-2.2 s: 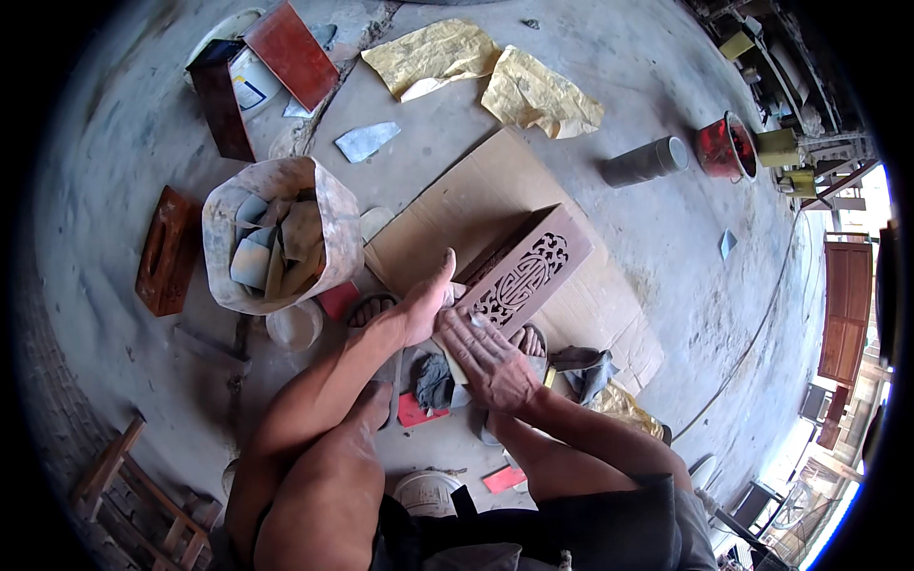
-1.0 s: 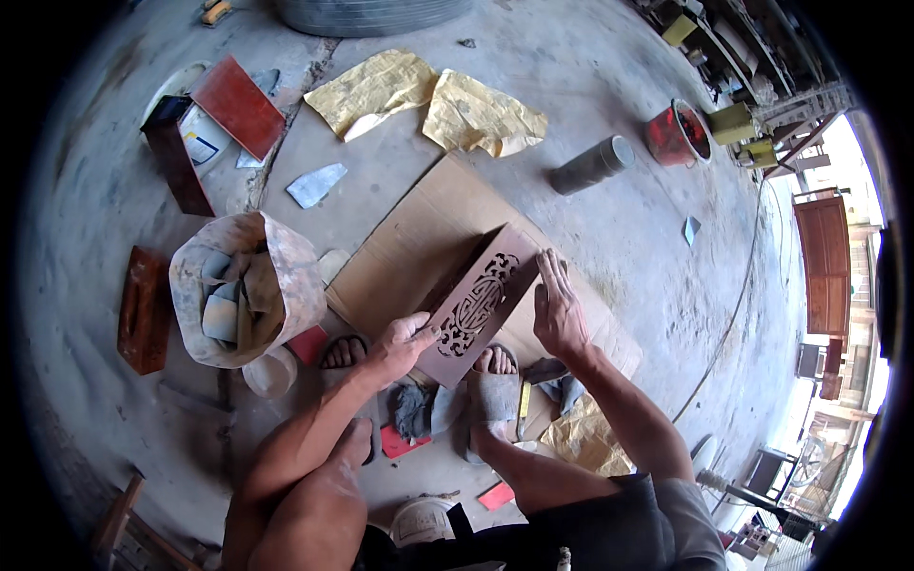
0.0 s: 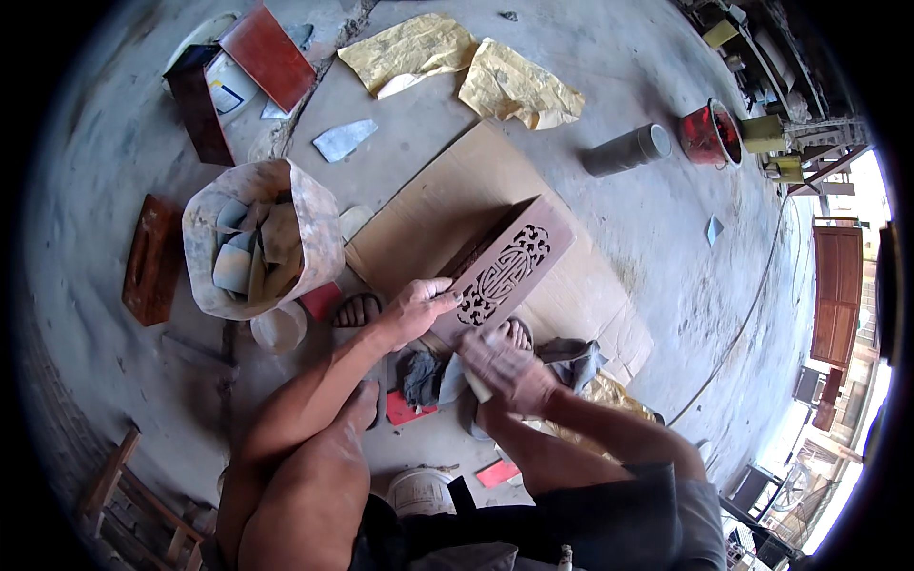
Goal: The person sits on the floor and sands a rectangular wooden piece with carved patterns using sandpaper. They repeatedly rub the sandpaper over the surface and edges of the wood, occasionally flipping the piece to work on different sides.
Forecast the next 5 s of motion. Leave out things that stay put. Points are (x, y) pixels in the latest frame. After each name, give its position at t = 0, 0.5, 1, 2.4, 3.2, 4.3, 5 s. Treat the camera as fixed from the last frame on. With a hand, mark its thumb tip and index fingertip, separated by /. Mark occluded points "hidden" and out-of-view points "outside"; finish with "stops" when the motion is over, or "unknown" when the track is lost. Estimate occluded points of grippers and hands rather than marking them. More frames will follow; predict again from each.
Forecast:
small pale yellow sandpaper piece: (478, 383) (479, 346) (537, 251) (484, 313) (469, 371) (485, 310) (515, 266)
left hand: (457, 298)/(451, 287) (453, 297)/(451, 286) (457, 298)/(456, 290) (426, 256)/(463, 289) (459, 267)/(475, 286) (455, 262)/(468, 278) (442, 263)/(457, 291)
right hand: (493, 376)/(472, 337) (496, 345)/(473, 307) (525, 273)/(529, 222) (496, 321)/(490, 269) (486, 370)/(468, 325) (506, 326)/(490, 278) (516, 276)/(516, 228)

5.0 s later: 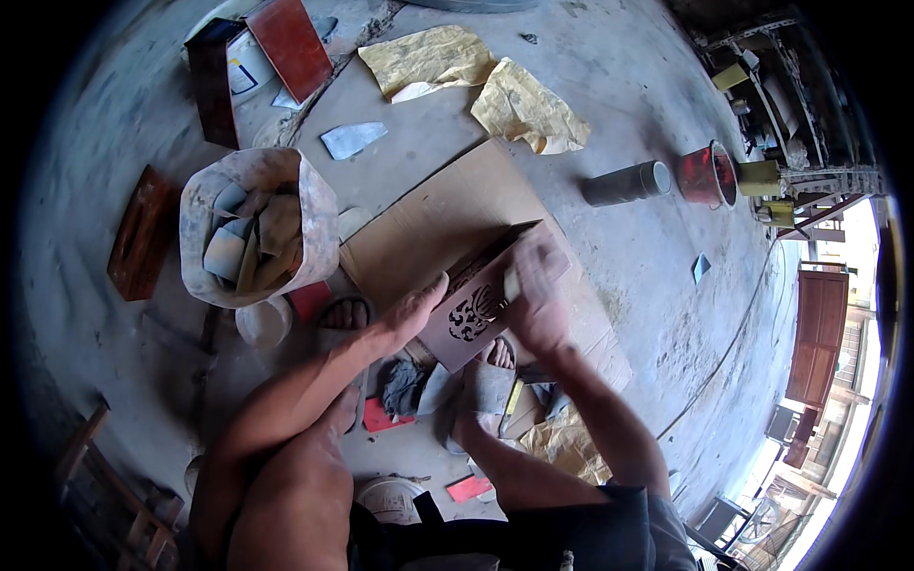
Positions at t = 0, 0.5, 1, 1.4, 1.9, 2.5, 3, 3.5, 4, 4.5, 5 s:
small pale yellow sandpaper piece: (511, 285) (496, 292) (576, 260) (531, 326) (470, 406) (531, 358) (577, 317) (534, 339) stops
left hand: (440, 275)/(450, 304) (456, 303)/(457, 316) (469, 297)/(471, 306) (475, 295)/(477, 307) (476, 298)/(477, 304) (475, 296)/(475, 310) (470, 294)/(463, 311) (379, 315)/(393, 292) outside outside outside
right hand: (511, 295)/(517, 249) (511, 290)/(517, 246) (564, 275)/(567, 248) (543, 325)/(543, 282) (494, 393)/(472, 357) (540, 299)/(540, 263) (568, 330)/(572, 305) (562, 369)/(567, 343) unknown

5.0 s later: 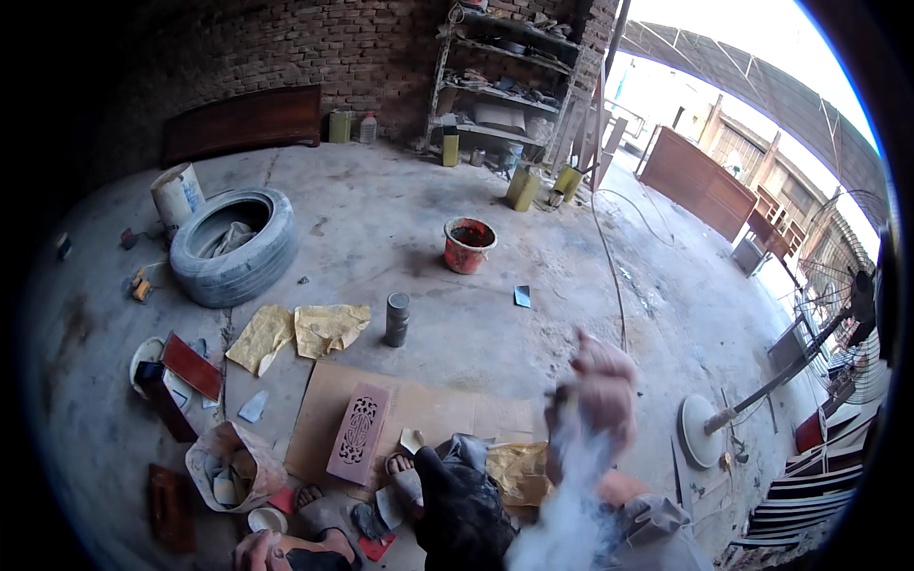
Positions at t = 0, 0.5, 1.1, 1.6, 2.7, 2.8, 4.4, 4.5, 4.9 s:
cigarette: (554, 391) (569, 375) (566, 534) (555, 528) (488, 289) hidden hidden hidden hidden
left hand: (274, 549)/(270, 536) (284, 545)/(280, 532) (282, 547)/(278, 533) (280, 546)/(275, 532) (270, 549)/(265, 536) (270, 550)/(264, 537) (241, 555)/(236, 547) (241, 554)/(237, 547) (218, 556)/(212, 543)
right hand: (557, 410)/(570, 395) (563, 386)/(571, 370) (539, 570)/outside (535, 554)/outside (499, 275)/(501, 285) (507, 253)/(508, 263) (509, 538)/(512, 540) (513, 539)/(517, 540) (494, 564)/(512, 566)

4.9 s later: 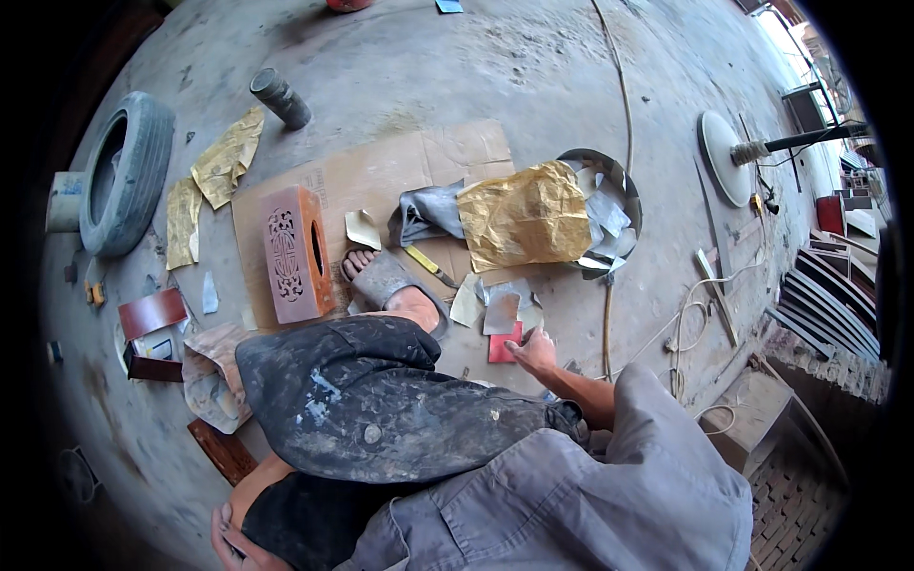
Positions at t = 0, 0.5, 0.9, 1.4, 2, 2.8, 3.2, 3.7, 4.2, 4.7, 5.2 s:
carved wooden box: (294, 254) (294, 254) (294, 254) (294, 254) (294, 254) (325, 253) (326, 249) (325, 254) (321, 250) stops
red sanding block: (504, 344) (522, 336) hidden hidden hidden (270, 209) (280, 200) (279, 222) (290, 249) (299, 199) (322, 311)
gray sandpaper piece: (501, 313) (523, 317) (469, 260) (212, 288) (300, 263) hidden hidden hidden hidden hidden hidden
left hand: (219, 526)/(214, 511) (219, 523)/(218, 509) (230, 507)/(224, 491) (210, 304)/(226, 287) (295, 279)/(293, 283) (315, 281)/(306, 279) (315, 279)/(308, 279) (314, 277)/(305, 274) (312, 286)/(304, 285) (309, 283)/(306, 281) (309, 280)/(312, 281)
right hand: (508, 343)/(529, 338) (533, 341)/(538, 338) (499, 271)/(490, 263) (235, 245)/(189, 262) (289, 253)/(289, 263) (294, 222)/(271, 206) (298, 213)/(282, 192) (305, 231)/(279, 220) (316, 258)/(293, 242) (326, 213)/(300, 191) (373, 305)/(330, 309)

